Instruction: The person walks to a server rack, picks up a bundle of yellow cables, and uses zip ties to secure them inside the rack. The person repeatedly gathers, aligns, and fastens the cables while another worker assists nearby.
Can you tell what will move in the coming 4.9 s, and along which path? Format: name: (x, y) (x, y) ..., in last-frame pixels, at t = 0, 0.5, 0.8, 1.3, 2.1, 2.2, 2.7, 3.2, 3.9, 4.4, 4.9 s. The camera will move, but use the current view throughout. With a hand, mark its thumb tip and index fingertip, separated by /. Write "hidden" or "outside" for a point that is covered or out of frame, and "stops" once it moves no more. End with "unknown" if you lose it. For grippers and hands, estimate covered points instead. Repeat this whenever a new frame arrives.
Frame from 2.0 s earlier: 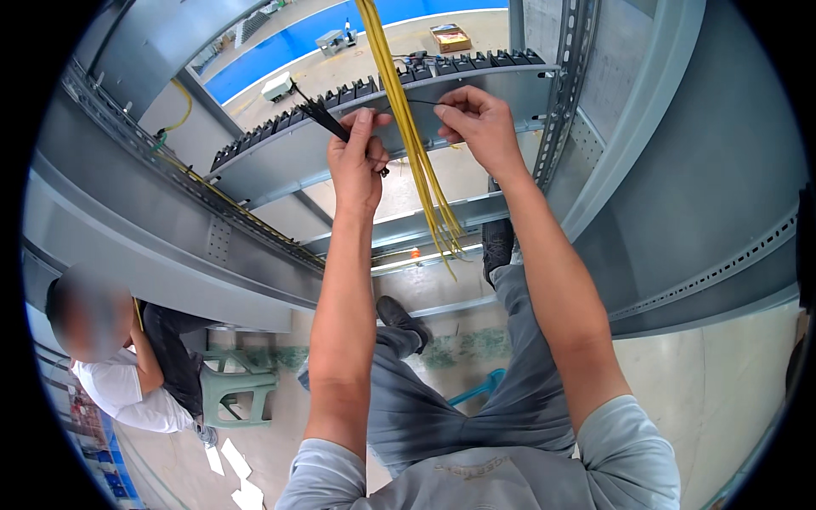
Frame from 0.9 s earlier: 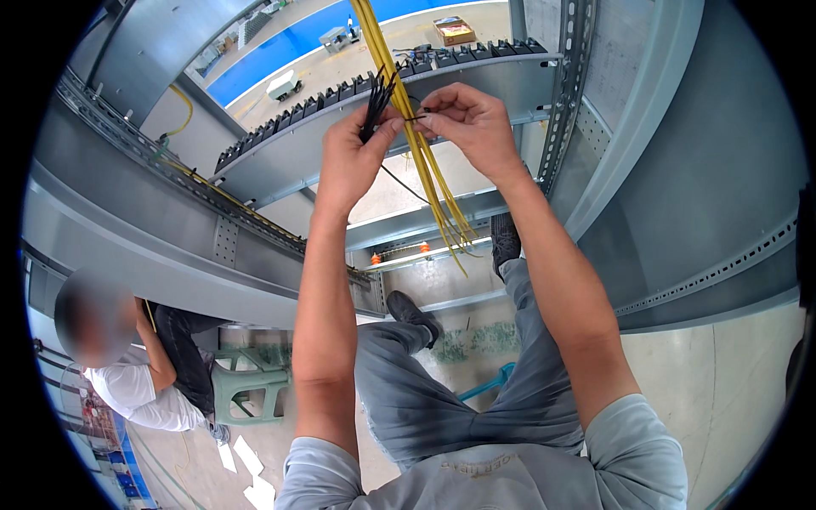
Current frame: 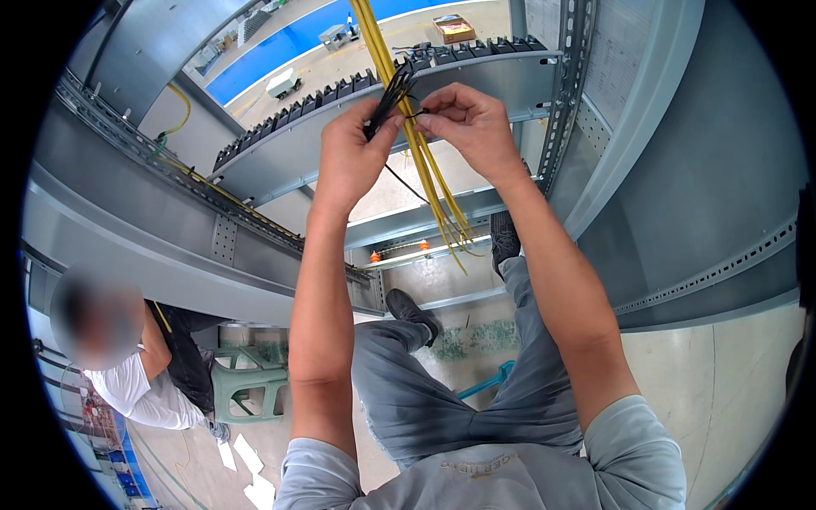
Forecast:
bundle of yellow cables: (413, 133) (413, 133) (413, 133) (413, 133) (420, 134) (419, 137) (415, 145) (413, 152) (408, 124) (413, 99) (421, 136)
bunch of black zip ties: (384, 107) (385, 107) (391, 117) (397, 122) (391, 124) (391, 119) (397, 122) (395, 129) (391, 126) (402, 127) (359, 129)
left hand: (399, 119)/(394, 114) (398, 118)/(394, 111) (407, 124)/(407, 113) (404, 130)/(406, 117) (407, 129)/(405, 118) (411, 129)/(411, 119) (421, 131)/(420, 120) (422, 131)/(424, 126) (421, 126)/(424, 124) (427, 131)/(427, 119) (388, 129)/(397, 123)
right hand: (423, 120)/(424, 110) (422, 119)/(419, 112) (422, 122)/(421, 119) (427, 139)/(426, 141) (425, 155)/(427, 158) (425, 151)/(426, 156) (431, 108)/(437, 116) (426, 103)/(424, 121) (446, 77)/(454, 107) (446, 102)/(444, 127) (456, 106)/(431, 126)

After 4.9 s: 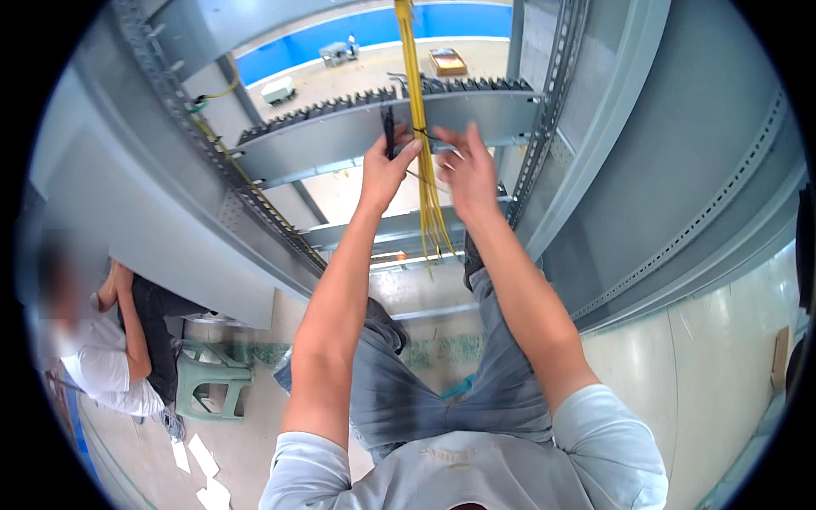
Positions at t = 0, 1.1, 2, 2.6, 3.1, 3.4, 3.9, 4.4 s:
bunch of black zip ties: (389, 134) (501, 200) (489, 193) (486, 196) (483, 200) stops
left hand: (407, 139)/(412, 136) (352, 356)/(342, 342) (363, 354)/(354, 346) (173, 142)/(154, 123) unknown
right hand: (467, 129)/(445, 142) (497, 220)/(503, 218) (485, 209)/(503, 196) (419, 154)/(430, 152) (383, 101)/(392, 111) (427, 255)/(439, 262) (457, 299)/(466, 299) (449, 317)/(459, 317)

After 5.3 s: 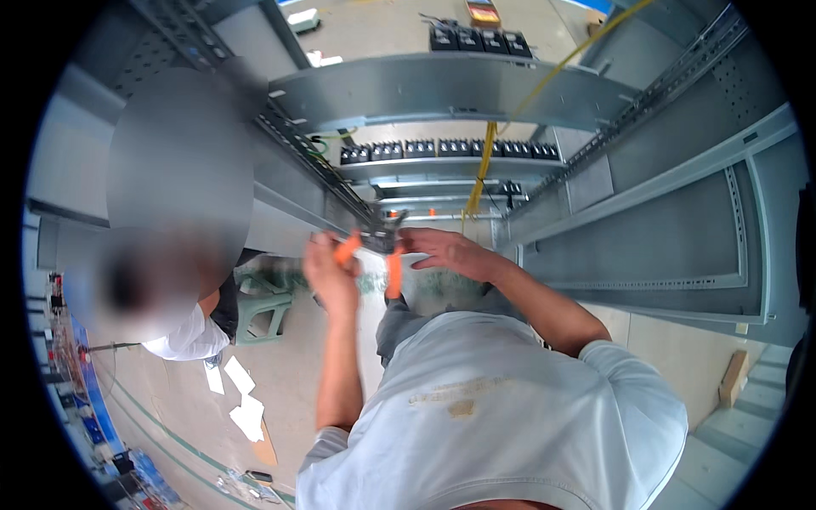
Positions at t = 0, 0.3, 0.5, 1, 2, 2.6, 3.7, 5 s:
single black zip tie: (482, 181) (482, 181) (482, 181) (482, 181) (486, 180) (482, 181) hidden (478, 165)
orange-handled wire cutters: (380, 245) (440, 279) (456, 283) (482, 261) (486, 205) (491, 175) (479, 258) (522, 272)
left hand: (313, 238)/(327, 240) (405, 277)/(417, 282) (427, 289)/(431, 293) (404, 286)/(396, 279) (474, 177)/(474, 171) (476, 175)/(477, 174) (411, 337)/(407, 336) (386, 257)/(376, 248)
right hand: (435, 251)/(404, 236) (434, 286)/(418, 284) (447, 286)/(439, 286) (477, 265)/(474, 264) (485, 209)/(473, 207) (487, 180)/(489, 182) (474, 263)/(476, 268) (519, 272)/(517, 274)

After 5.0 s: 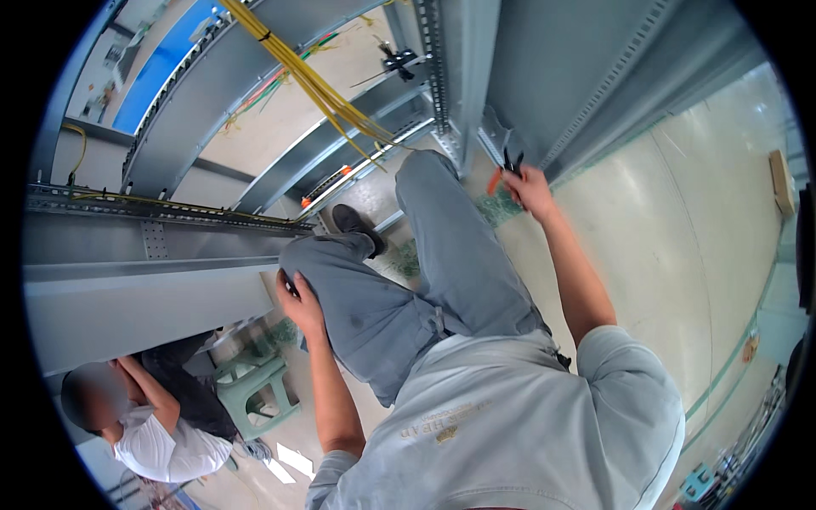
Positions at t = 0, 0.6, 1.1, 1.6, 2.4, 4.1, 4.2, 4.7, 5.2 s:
bundle of yellow cables: (287, 57) (294, 55) (288, 69) (305, 105) (314, 112) (293, 79) (292, 76) (312, 106) (307, 97)
orange-handled wire cutters: (509, 175) (495, 229) hidden hidden hidden hidden hidden hidden hidden
left hand: (296, 276)/(282, 271) (333, 120)/(322, 113) (345, 124)/(351, 125) (350, 133)/(356, 137) (346, 135)/(357, 138) (348, 145)/(366, 152) (348, 145)/(366, 151) (338, 150)/(357, 152) (340, 150)/(356, 151)
right hand: (503, 174)/(503, 182) (501, 231)/(504, 229) (468, 135)/(464, 126) (384, 155)/(370, 138) (378, 151)/(375, 150) (381, 157)/(374, 153) (382, 155)/(375, 152) stops

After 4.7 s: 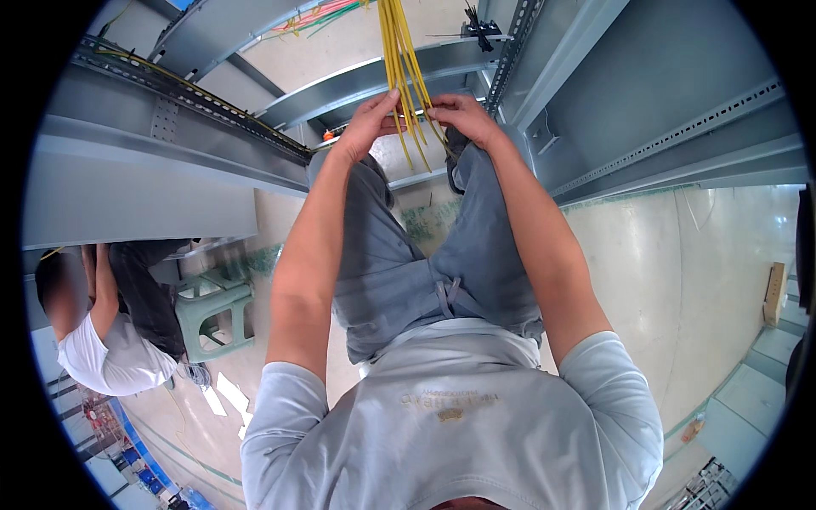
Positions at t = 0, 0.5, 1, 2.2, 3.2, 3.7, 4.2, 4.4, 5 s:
bundle of yellow cables: (394, 32) (394, 24) (387, 4) (391, 6) outside outside outside (395, 0) outside
left hand: (393, 90)/(408, 101) (394, 91)/(407, 99) (394, 93)/(405, 100) (396, 90)/(407, 102) (399, 92)/(413, 103) (408, 96)/(413, 99) (411, 95)/(414, 94) (416, 97)/(417, 94) (413, 102)/(414, 101)

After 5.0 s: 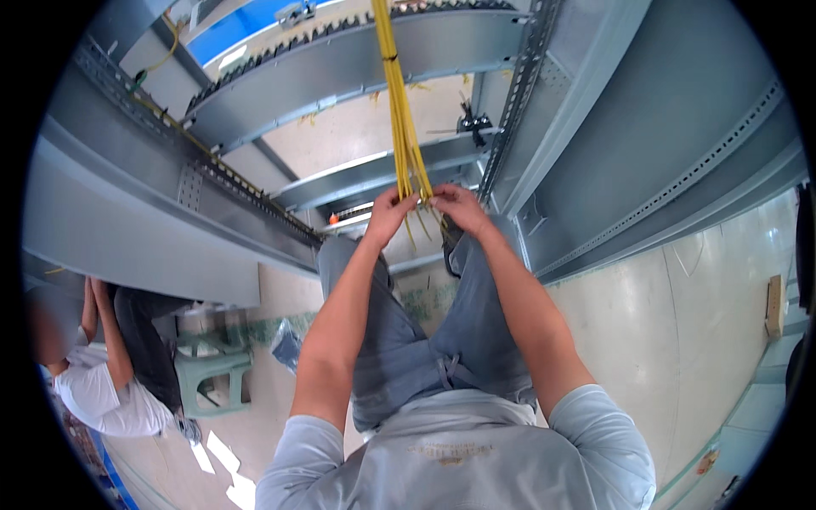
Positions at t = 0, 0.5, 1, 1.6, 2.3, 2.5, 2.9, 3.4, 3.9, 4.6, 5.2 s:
left hand: (417, 196)/(417, 194) (415, 199)/(411, 196) (407, 202)/(397, 186) (404, 204)/(394, 193) (400, 182)/(403, 183) (393, 183)/(395, 187) (398, 152)/(396, 157) (413, 115)/(393, 115) (411, 102)/(404, 101) (409, 113)/(410, 111) (409, 121)/(409, 120)
right hand: (432, 201)/(430, 194) (429, 202)/(427, 196) (429, 201)/(428, 196) (434, 191)/(432, 195) (436, 187)/(429, 193) (435, 188)/(429, 198) (428, 194)/(429, 196) (429, 184)/(430, 187) (433, 179)/(438, 181) (433, 184)/(438, 182) (425, 104)/(417, 101)

